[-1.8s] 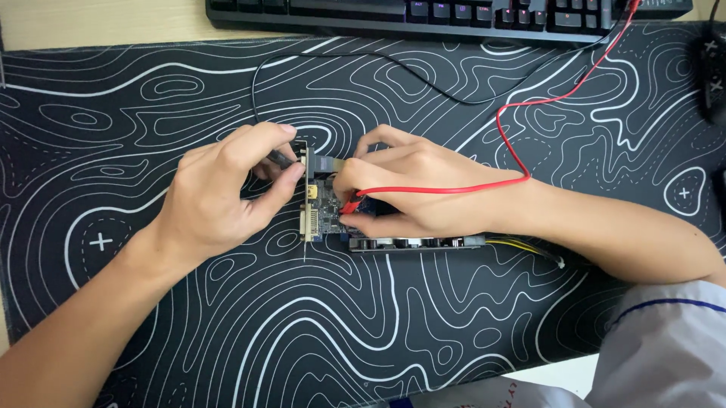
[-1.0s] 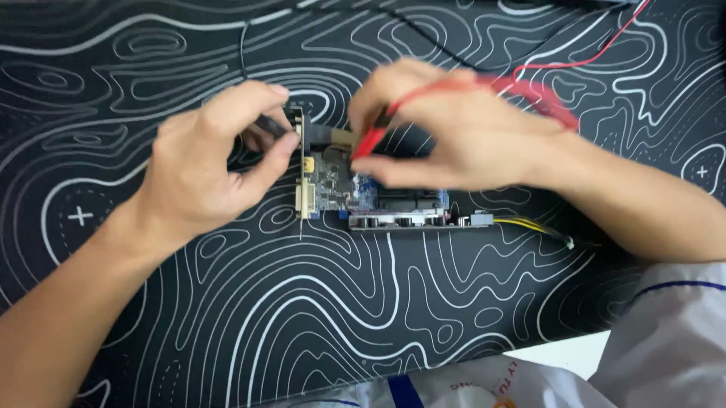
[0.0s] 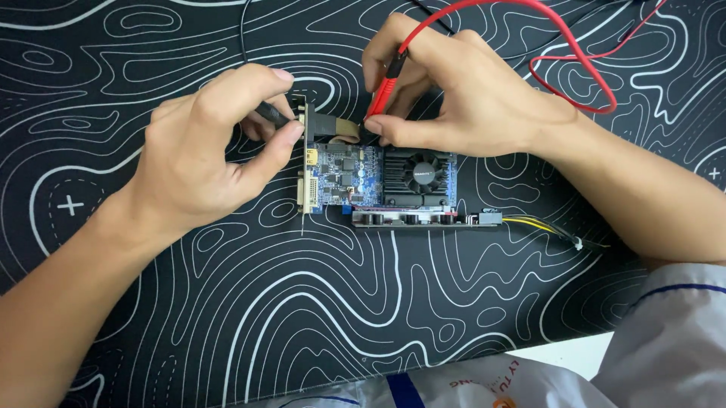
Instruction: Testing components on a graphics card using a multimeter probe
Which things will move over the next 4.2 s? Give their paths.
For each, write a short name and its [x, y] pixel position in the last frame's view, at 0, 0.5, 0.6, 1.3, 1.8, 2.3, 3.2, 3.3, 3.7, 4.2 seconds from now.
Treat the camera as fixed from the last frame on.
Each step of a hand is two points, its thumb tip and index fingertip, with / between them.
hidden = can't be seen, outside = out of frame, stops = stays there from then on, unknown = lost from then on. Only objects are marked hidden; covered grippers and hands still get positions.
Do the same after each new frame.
red multimeter probe: [386, 91] [385, 90] [386, 89] [383, 92] [407, 107] [407, 105] [408, 104] [408, 104] [406, 108] [409, 141]
right hand: [368, 130]/[380, 83] [369, 132]/[380, 84] [368, 130]/[380, 83] [370, 127]/[377, 89] [403, 121]/[395, 105] [402, 118]/[402, 100] [402, 120]/[404, 98] [401, 122]/[404, 97] [396, 128]/[404, 100] [395, 156]/[410, 126]

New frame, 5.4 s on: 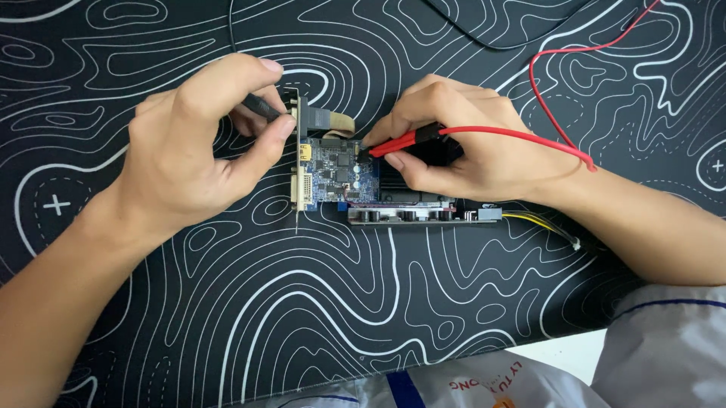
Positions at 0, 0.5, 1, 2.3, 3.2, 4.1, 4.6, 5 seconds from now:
red multimeter probe: [400, 142] [400, 142] [400, 141] [398, 138] [412, 98] [399, 154] [392, 160] [390, 169]
left hand: [288, 113]/[265, 70] [288, 113]/[265, 71] [287, 114]/[267, 71] [288, 118]/[266, 69] [295, 116]/[286, 76] [299, 119]/[291, 93] [299, 116]/[298, 106] [299, 119]/[291, 111]
right hand: [385, 152]/[397, 131] [385, 151]/[397, 133] [383, 152]/[394, 130] [388, 151]/[384, 131] [396, 117]/[414, 87] [383, 168]/[372, 150] [375, 172]/[376, 148] [378, 178]/[368, 156]

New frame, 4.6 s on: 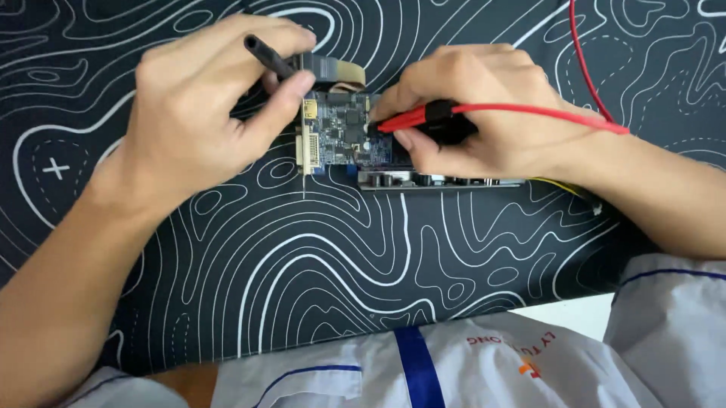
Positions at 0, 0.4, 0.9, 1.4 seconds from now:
red multimeter probe: [411, 118] [408, 129] [433, 91] [462, 149]
black multimeter probe: [271, 59] [264, 71] [275, 70] [283, 81]
right hand: [391, 132]/[392, 104] [395, 140]/[383, 114] [416, 115]/[424, 81] [447, 166]/[462, 148]

